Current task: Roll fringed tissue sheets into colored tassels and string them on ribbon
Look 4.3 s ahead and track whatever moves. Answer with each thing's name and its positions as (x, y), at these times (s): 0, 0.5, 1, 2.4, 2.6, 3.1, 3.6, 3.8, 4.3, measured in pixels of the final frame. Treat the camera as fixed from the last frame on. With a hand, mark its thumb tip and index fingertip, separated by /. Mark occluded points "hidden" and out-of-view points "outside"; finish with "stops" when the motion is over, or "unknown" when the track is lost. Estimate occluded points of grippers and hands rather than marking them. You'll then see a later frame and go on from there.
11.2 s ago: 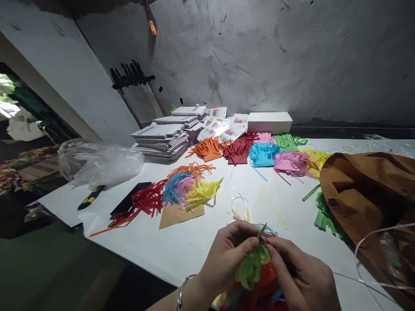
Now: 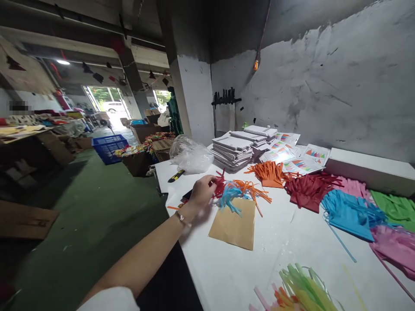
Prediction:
multicolored tassel garland: (298, 292) (298, 292) outside outside outside outside outside outside outside
red tissue tassel: (217, 187) outside outside outside outside outside outside outside outside
left hand: (218, 185)/(218, 183) outside outside outside outside outside outside outside outside

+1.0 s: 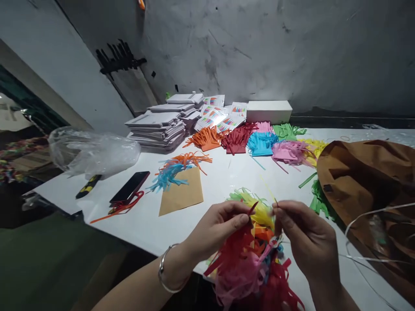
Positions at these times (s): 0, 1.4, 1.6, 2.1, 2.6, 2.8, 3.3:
multicolored tassel garland: (256, 255) (253, 235) stops
red tissue tassel: (235, 246) (232, 262) (230, 260) (230, 261) (228, 263) (237, 268) (239, 270)
left hand: (255, 219)/(256, 217) (245, 225)/(251, 223) (245, 227)/(251, 223) (246, 229)/(245, 229) (248, 233)/(248, 231) (252, 233)/(248, 236) (255, 233)/(250, 241)
right hand: (273, 215)/(269, 213) (260, 239)/(252, 240) (260, 239)/(253, 243) (260, 241)/(253, 249) (260, 241)/(254, 248) (257, 242)/(252, 249) (251, 246)/(257, 252)

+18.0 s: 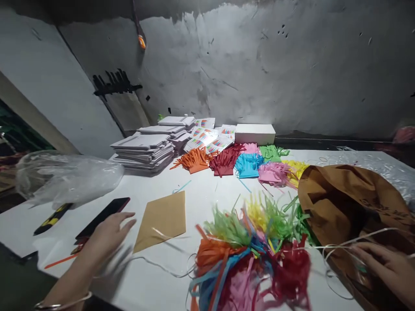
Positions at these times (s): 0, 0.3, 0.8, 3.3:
multicolored tassel garland: (253, 255) (253, 256) (254, 256) (248, 289)
red tissue tassel: (290, 270) (291, 276) (293, 278) hidden
white ribbon: (165, 270) (165, 270) (165, 270) (130, 276)
blue tissue tassel: (214, 281) (218, 286) (219, 288) (203, 295)
orange tissue tassel: (211, 253) (221, 259) (224, 262) (212, 274)
left hand: (139, 211)/(135, 213) (222, 253)/(227, 254) (233, 256)/(241, 261) (239, 233)/(242, 239)
right hand: (357, 249)/(353, 248) (301, 253)/(291, 249) (296, 247)/(294, 253) (286, 260)/(273, 261)

